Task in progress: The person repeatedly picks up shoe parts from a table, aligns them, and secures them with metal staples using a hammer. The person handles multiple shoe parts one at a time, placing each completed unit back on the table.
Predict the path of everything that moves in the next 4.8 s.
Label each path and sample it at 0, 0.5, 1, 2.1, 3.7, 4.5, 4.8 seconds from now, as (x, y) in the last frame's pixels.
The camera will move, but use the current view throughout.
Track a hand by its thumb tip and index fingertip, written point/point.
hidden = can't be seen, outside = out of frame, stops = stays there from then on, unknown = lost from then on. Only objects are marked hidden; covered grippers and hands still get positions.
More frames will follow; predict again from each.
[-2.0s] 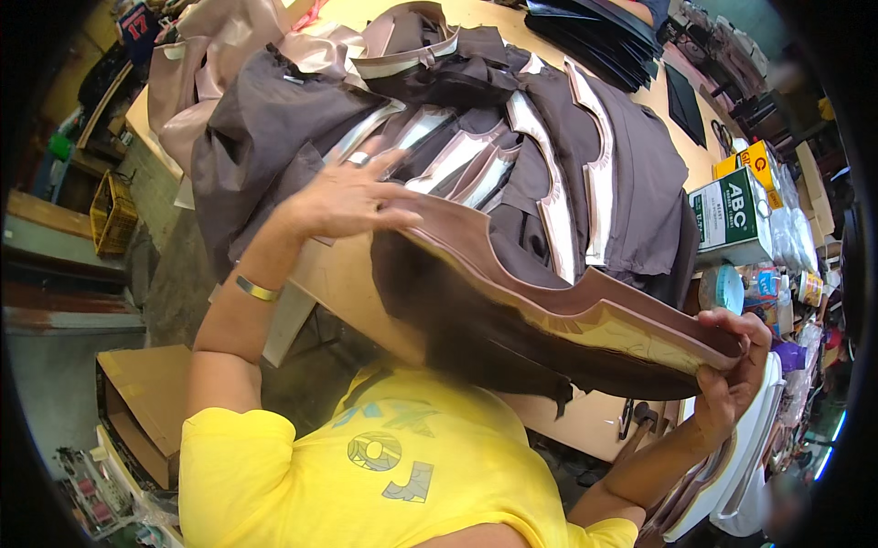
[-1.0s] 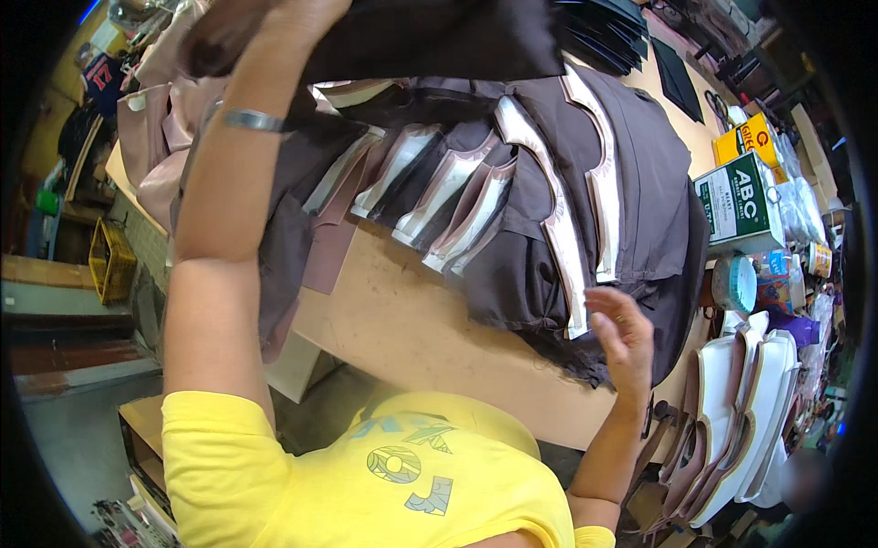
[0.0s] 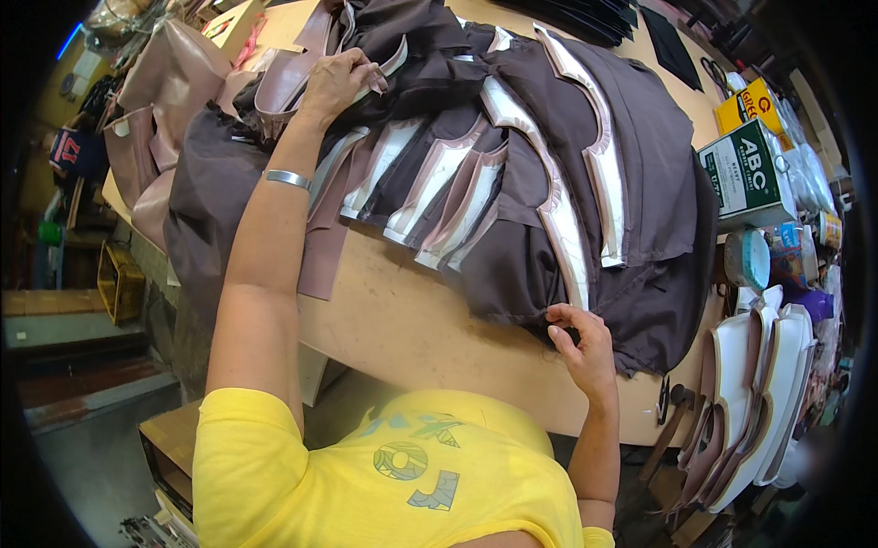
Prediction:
brown fabric lining with pink leather trim: (359, 41) (362, 43) (546, 215) stops
brown fabric lining with pink leather trim: (634, 158) (634, 158) (634, 158) (594, 245) (581, 295) (537, 395) (602, 329)
left hand: (373, 65)/(366, 66) (381, 67)/(375, 70) (446, 304)/(451, 298) (573, 233)/(563, 191) (613, 411)/(609, 390) (567, 475)/(589, 455) (641, 432)/(649, 416)
right hand: (557, 332)/(557, 313) (557, 328)/(557, 309) (577, 310)/(576, 296) (567, 350)/(591, 290) (637, 387)/(641, 365) (655, 403)/(666, 390) (658, 400)/(664, 394)

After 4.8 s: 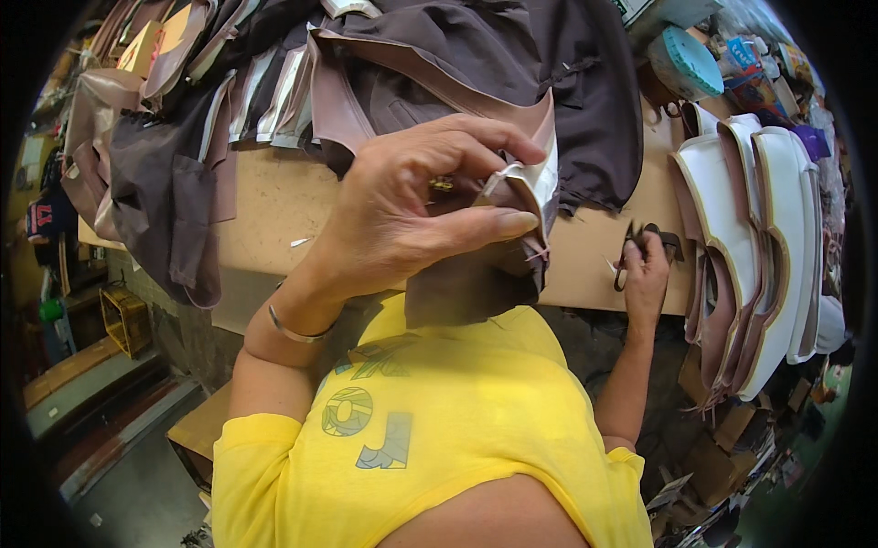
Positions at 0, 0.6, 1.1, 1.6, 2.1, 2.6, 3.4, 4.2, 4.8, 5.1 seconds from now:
brown fabric lining with pink leather trim: (460, 137) (475, 133) (475, 130) (466, 131) (466, 135) (468, 137) (468, 139) (428, 162) stops
black thread snips: (627, 252) (658, 239) (642, 249) (640, 241) (640, 244) (643, 244) (644, 233) hidden hidden hidden
left hand: (509, 224)/(509, 192) (569, 222)/(567, 204) (582, 211)/(576, 195) (585, 216)/(574, 200) (587, 216)/(576, 201) (583, 222)/(577, 208) (557, 231)/(570, 210) (449, 267)/(458, 253) (455, 255)/(463, 242) (466, 262)/(471, 254)
right hand: (627, 246)/(632, 238) (641, 240)/(635, 187) (600, 231)/(626, 200) (605, 221)/(621, 195) (608, 224)/(620, 198) (610, 220)/(621, 199) (634, 236)/(643, 219) (502, 243)/(480, 185) (515, 222)/(481, 149) (501, 285)/(484, 159)

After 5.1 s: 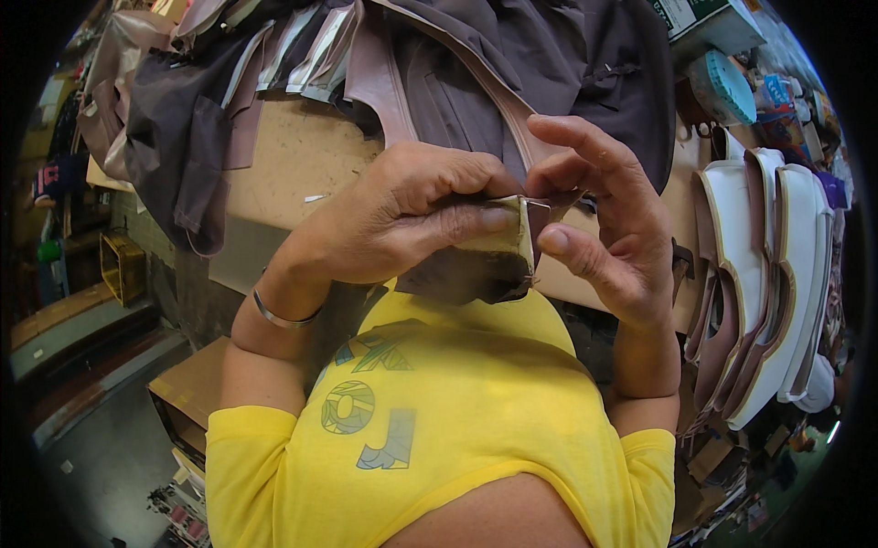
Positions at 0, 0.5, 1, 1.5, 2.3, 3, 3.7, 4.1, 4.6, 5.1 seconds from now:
left hand: (503, 226)/(507, 221) (541, 260)/(524, 220) (526, 251)/(513, 229) (539, 213)/(518, 231) (536, 232)/(517, 237) (517, 233)/(516, 222) (517, 243)/(514, 214) (512, 231)/(514, 221) (513, 224)/(525, 198) (504, 233)/(519, 225)
right hand: (539, 253)/(538, 124) (540, 238)/(554, 110) (549, 196)/(572, 114) (550, 200)/(567, 127) (554, 198)/(560, 130) (545, 221)/(550, 156) (536, 224)/(525, 172) (549, 219)/(548, 156) (554, 209)/(575, 161) (550, 230)/(556, 203)

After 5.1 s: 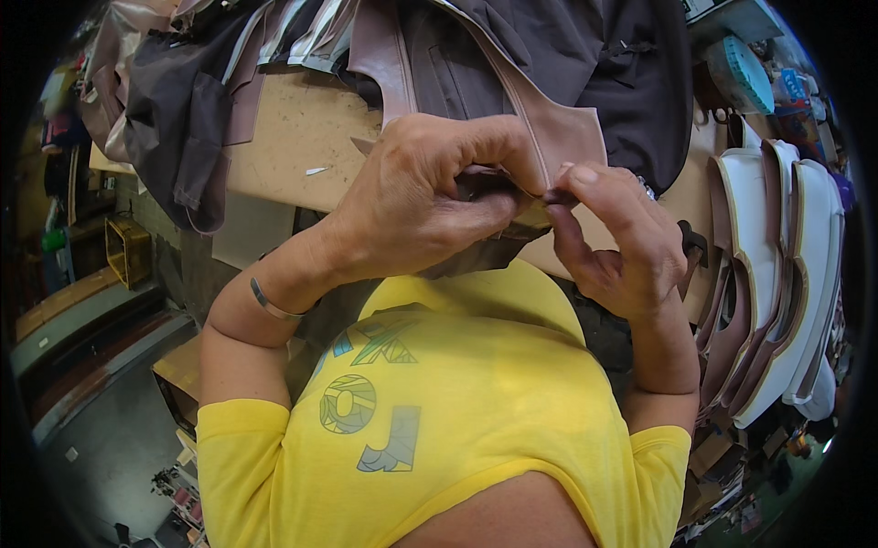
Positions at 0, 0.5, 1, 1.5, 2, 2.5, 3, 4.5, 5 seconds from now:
brown fabric lining with pink leather trim: (469, 99) (468, 98) (471, 109) (470, 112) (473, 113) (465, 111) stops
left hand: (513, 202)/(530, 194) (530, 194)/(539, 172) (497, 199)/(528, 199) (471, 208)/(494, 210) (485, 221)/(511, 216) (491, 216)/(506, 196) (458, 210)/(492, 198) (503, 220)/(497, 203) (472, 230)/(454, 210)
right hand: (564, 202)/(573, 168) (552, 196)/(557, 160) (567, 196)/(557, 159) (561, 215)/(544, 198) (539, 206)/(526, 176) (527, 210)/(532, 194) (539, 212)/(548, 204) (528, 215)/(540, 209) (520, 219)/(537, 213)

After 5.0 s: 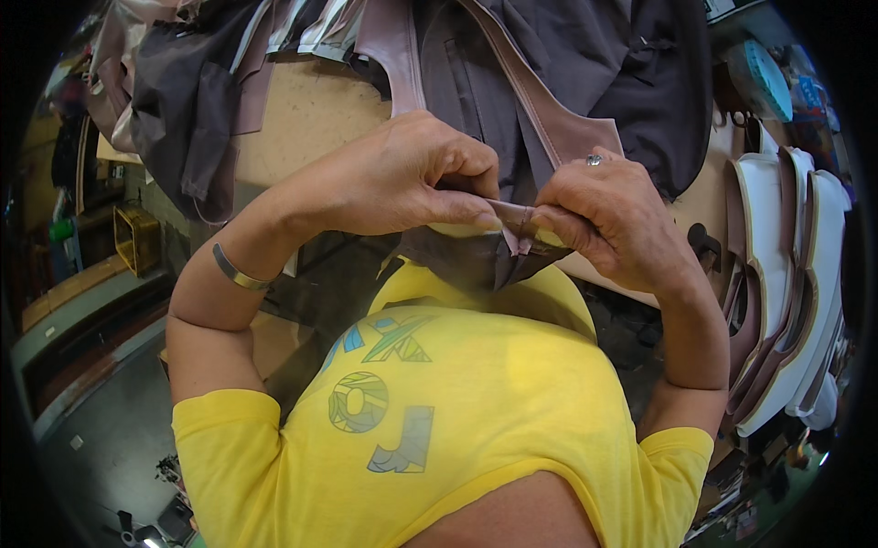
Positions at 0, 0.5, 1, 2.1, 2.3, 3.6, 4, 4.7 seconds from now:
brown fabric lining with pink leather trim: (480, 110) (483, 114) (482, 107) (671, 117) (653, 133) (651, 128) (652, 121) (653, 140)
hammer with wooden handle: (705, 252) (705, 252) (705, 252) (705, 252) (732, 296) (674, 309) (686, 285) (704, 272)
left hand: (487, 229)/(469, 207) (463, 219)/(460, 206) (495, 244)/(506, 228) (644, 203)/(685, 170) (605, 190)/(630, 167) (624, 203)/(641, 160) (620, 192)/(638, 155) (576, 149)/(621, 139)
right hand: (538, 219)/(555, 213) (545, 219)/(563, 214) (538, 254)/(544, 243) (609, 255)/(615, 231) (675, 282)/(702, 269) (645, 310)/(659, 282) (666, 292)/(695, 267) (760, 146)/(786, 109)

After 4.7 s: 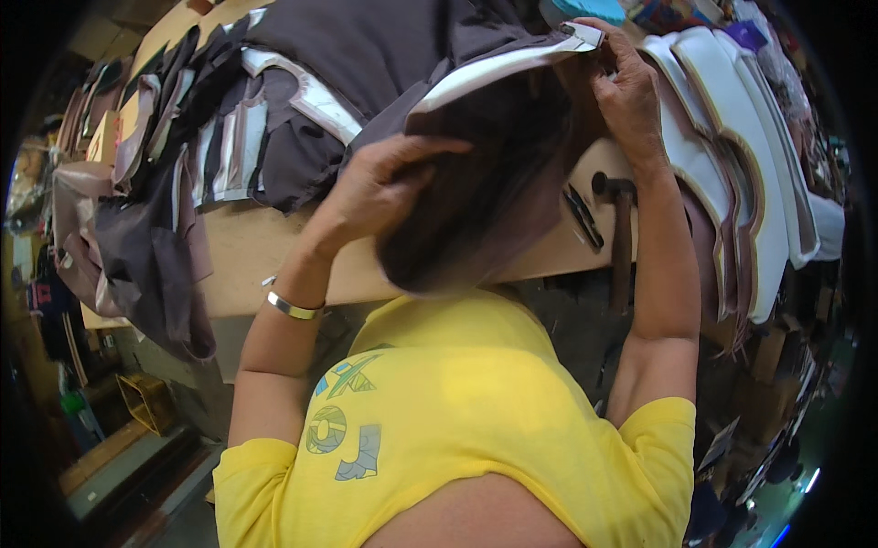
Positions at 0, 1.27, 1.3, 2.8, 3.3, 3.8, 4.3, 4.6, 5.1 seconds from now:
brown fabric lining with pink leather trim: (480, 137) (367, 254) (300, 133) (301, 169) (308, 174) (312, 172) (316, 173) (330, 173) (370, 154)
left hand: (424, 185)/(456, 154) (446, 201)/(456, 168) (428, 216)/(432, 187) (376, 232)/(400, 225) (373, 231)/(401, 235) (401, 231)/(415, 219) (403, 271)/(403, 230) (413, 257)/(420, 220) (440, 244)/(429, 226)
right hand: (586, 67)/(583, 14) (525, 100)/(477, 33) (466, 137)/(414, 76) (429, 185)/(402, 166) (428, 191)/(404, 177) (433, 189)/(409, 171) (431, 202)/(401, 180) (425, 269)/(412, 188) (501, 214)/(503, 165)

